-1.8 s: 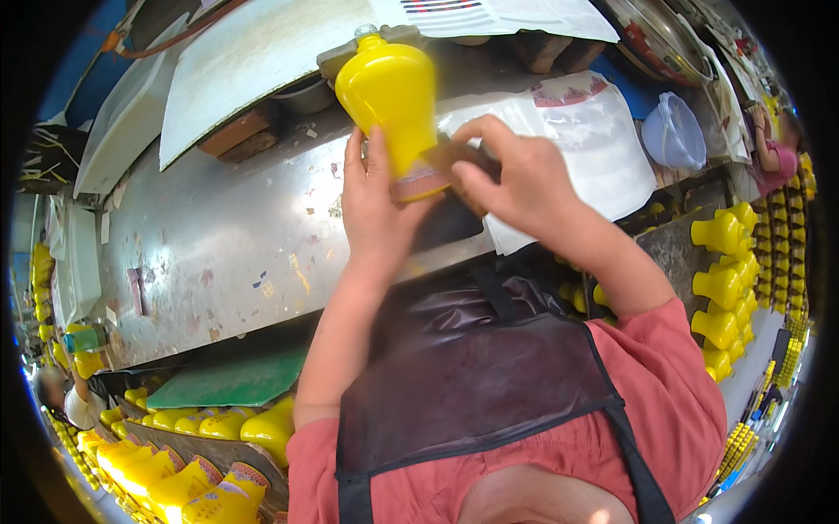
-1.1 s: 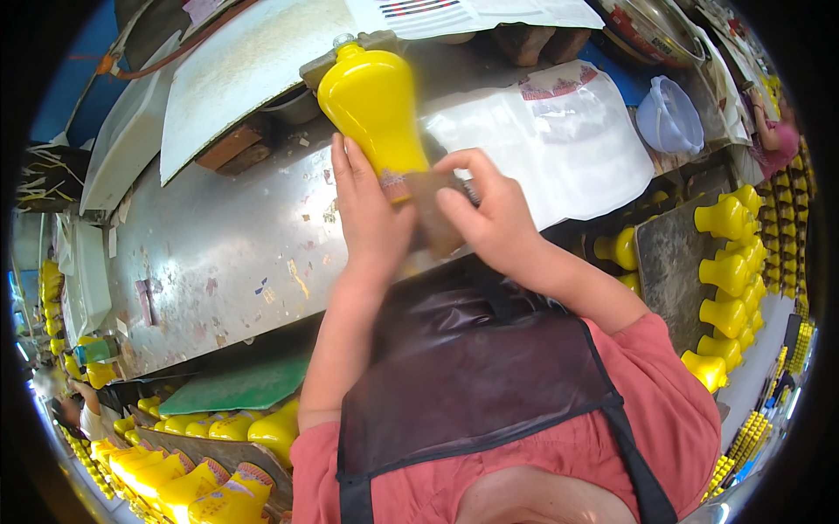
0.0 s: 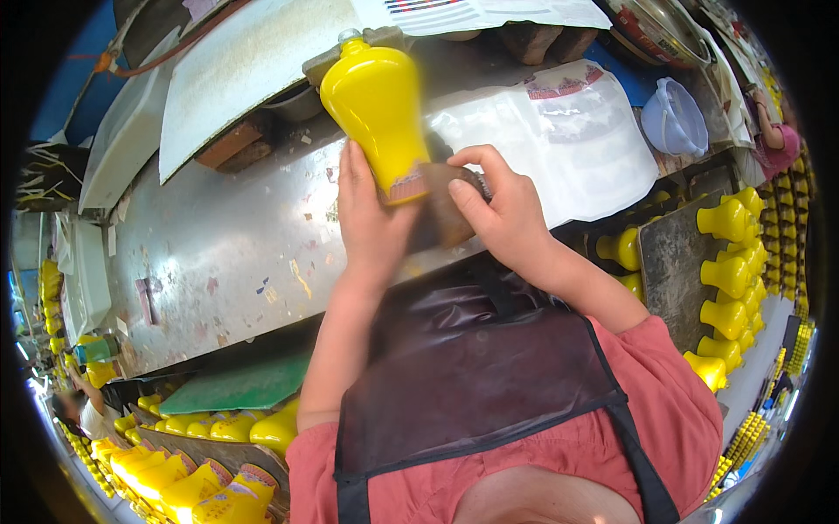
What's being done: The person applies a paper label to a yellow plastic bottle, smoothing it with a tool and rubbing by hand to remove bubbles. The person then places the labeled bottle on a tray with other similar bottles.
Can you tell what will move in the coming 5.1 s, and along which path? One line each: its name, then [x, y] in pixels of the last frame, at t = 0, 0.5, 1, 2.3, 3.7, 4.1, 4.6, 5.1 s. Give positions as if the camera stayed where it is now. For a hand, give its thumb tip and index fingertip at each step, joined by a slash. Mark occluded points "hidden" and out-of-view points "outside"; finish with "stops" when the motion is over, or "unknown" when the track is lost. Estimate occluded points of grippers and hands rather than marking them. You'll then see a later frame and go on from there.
yellow vase-shaped bottle: [379, 118] [379, 117] [368, 118] [381, 116] [374, 130] [371, 138] [372, 140] [386, 139]
flat brown scraper: [451, 202] [420, 148] [397, 129] [431, 171] [627, 42] [642, 29] outside [453, 16]
left hand: [413, 188]/[361, 133] [408, 188]/[356, 134] [388, 193]/[337, 146] [410, 196]/[370, 148] [368, 146]/[317, 112] [372, 156]/[342, 118] [375, 157]/[340, 124] [387, 167]/[347, 121]
right hand: [456, 181]/[456, 163] [438, 162]/[418, 143] [424, 125]/[400, 103] [459, 192]/[441, 178] [614, 16]/[606, 17] [630, 3]/outside outside outside

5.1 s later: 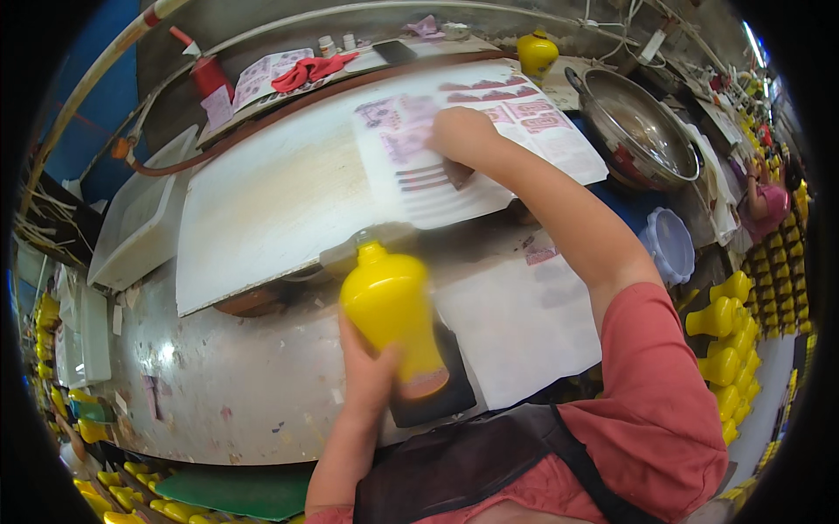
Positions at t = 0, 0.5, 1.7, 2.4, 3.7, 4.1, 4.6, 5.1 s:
flat brown scraper: [459, 172] [458, 164] [499, 359] [452, 331] [472, 366] [478, 355] [454, 346] [454, 359]
purple floral decal label: [409, 143] [413, 141] [420, 343] [405, 323] [396, 303] [399, 303] [407, 313] [409, 335]
left hand: [395, 345]/[359, 293] [403, 337]/[348, 286] [418, 354]/[394, 288] [413, 330]/[340, 290] [339, 318]/[325, 274] [327, 309]/[335, 268] [360, 339]/[341, 281] [396, 332]/[354, 289]
right hand: [431, 145]/[445, 140] [444, 130]/[447, 129] [425, 311]/[426, 302] [382, 282]/[404, 250] [430, 317]/[432, 255] [436, 299]/[426, 256] [424, 288]/[407, 263] [402, 311]/[370, 282]

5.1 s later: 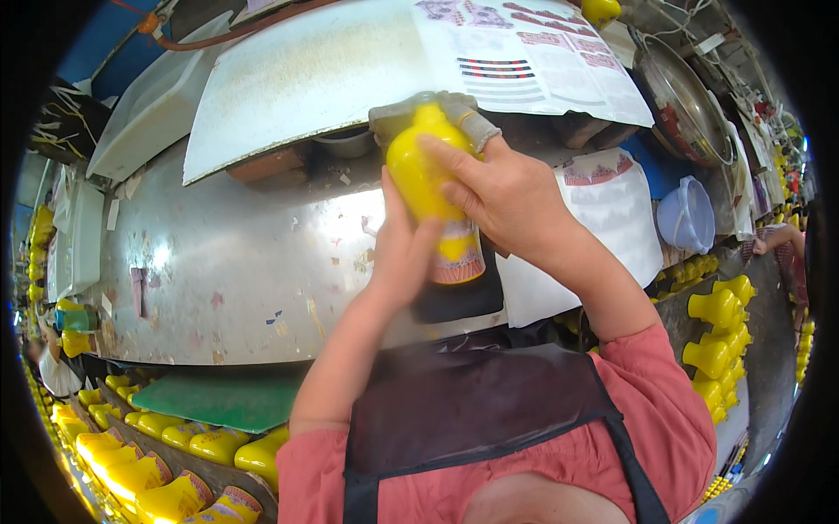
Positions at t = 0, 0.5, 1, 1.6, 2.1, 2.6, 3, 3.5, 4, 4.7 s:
flat brown scraper: [499, 245] [493, 253] [493, 261] [498, 264] [498, 252] [491, 252] [499, 247] [501, 270] [500, 271] [491, 268]
purple floral decal label: [450, 216] [447, 221] [441, 193] [437, 199] [441, 199] [440, 196] stops
left hand: [434, 212]/[391, 165] [431, 208]/[386, 162] [447, 220]/[371, 161] [419, 220]/[376, 171] [441, 212]/[386, 147] [446, 218]/[407, 149] [433, 214]/[365, 146] [423, 218]/[374, 166] [421, 204]/[372, 155] [422, 163]/[395, 125]
right hand: [450, 185]/[425, 143] [444, 184]/[423, 135] [460, 205]/[477, 134] [464, 210]/[478, 142] [465, 198]/[476, 132] [457, 192]/[469, 132] [468, 186]/[471, 131] [465, 217]/[479, 143] [464, 210]/[480, 142] [449, 212]/[478, 130]

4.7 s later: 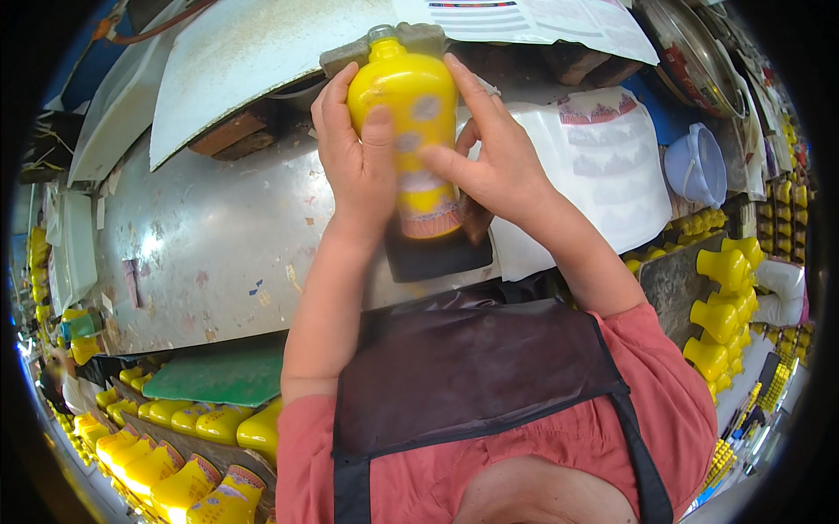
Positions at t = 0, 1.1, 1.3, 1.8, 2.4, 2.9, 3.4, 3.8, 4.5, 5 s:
flat brown scraper: [476, 219] [487, 226] [487, 226] [487, 226] [503, 175] [475, 102] [466, 95] [465, 178] [458, 175] [475, 169]
left hand: [382, 106]/[352, 69] [410, 157]/[332, 93] [410, 159]/[333, 94] [414, 157]/[333, 94] [413, 159]/[334, 94] [401, 153]/[334, 91] [376, 141]/[333, 86] [397, 93]/[370, 68] [362, 86]/[371, 75] [363, 107]/[363, 79]
right hand: [422, 158]/[451, 65] [440, 163]/[456, 80] [440, 163]/[458, 76] [439, 164]/[458, 77] [487, 96]/[469, 93] [474, 127]/[466, 105] [484, 103]/[478, 73] [429, 117]/[437, 58] [424, 133]/[414, 73] [422, 121]/[397, 71]

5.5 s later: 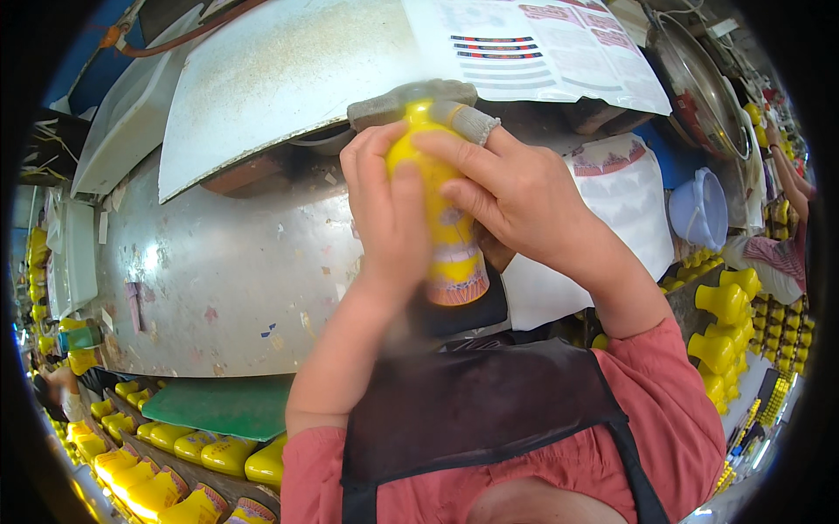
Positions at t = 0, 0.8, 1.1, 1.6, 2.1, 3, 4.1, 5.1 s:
yellow vase-shaped bottle: [439, 203] [442, 205] [444, 200] [438, 186] [431, 196] [425, 195] [438, 191] [435, 196]
flat brown scraper: [497, 252] [503, 245] [519, 194] [460, 250] [468, 214] [469, 219] [447, 271] [439, 198]
purple floral decal label: [448, 212] [451, 208] [454, 207] [447, 200] [421, 204] [404, 206] [465, 190] [462, 225]
left hand: [407, 168]/[399, 129] [421, 149]/[409, 127] [416, 153]/[409, 124] [390, 155]/[390, 128] [361, 160]/[371, 134] [343, 161]/[403, 142] [393, 225]/[375, 171] [432, 230]/[370, 168]
right hand: [445, 189]/[421, 141] [454, 192]/[425, 137] [479, 109]/[465, 91] [468, 275]/[459, 281] [486, 213]/[486, 191] [487, 231]/[496, 222] [472, 291]/[453, 284] [464, 232]/[437, 195]

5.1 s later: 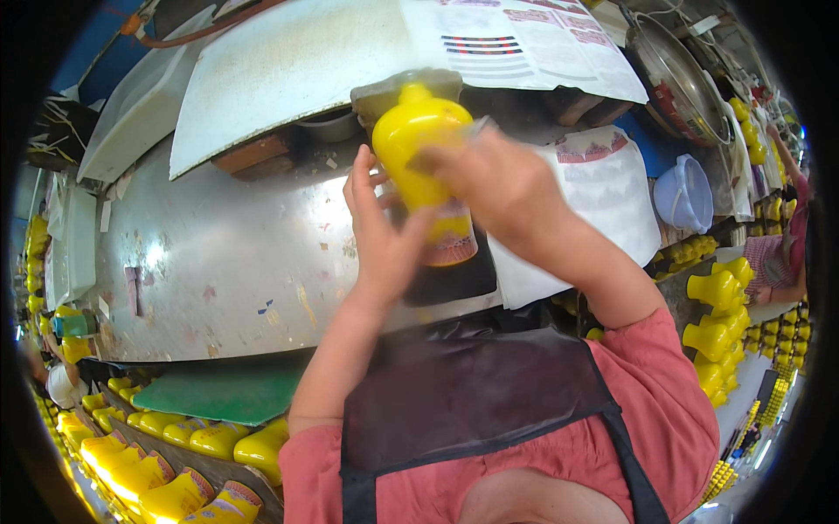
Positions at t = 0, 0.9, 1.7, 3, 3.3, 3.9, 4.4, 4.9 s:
flat brown scraper: [430, 161] [445, 224] [437, 208] [464, 163] [467, 173] [465, 112] [434, 104] [434, 83]
purple floral decal label: [452, 196] [437, 175] [439, 171] [405, 173] [404, 176] [426, 173] [449, 166] [448, 170]
left hand: [424, 199]/[370, 147] [371, 122]/[383, 105] [392, 122]/[387, 104] [392, 163]/[354, 136] [446, 194]/[355, 145] [452, 197]/[356, 145] [449, 176]/[364, 128] [443, 184]/[366, 129]
right hand: [453, 194]/[428, 156] [447, 262]/[437, 256] [467, 241]/[455, 233] [466, 176]/[473, 151] [470, 175]/[478, 146] [459, 115]/[462, 84] [445, 93]/[438, 74] [438, 72]/[433, 51]

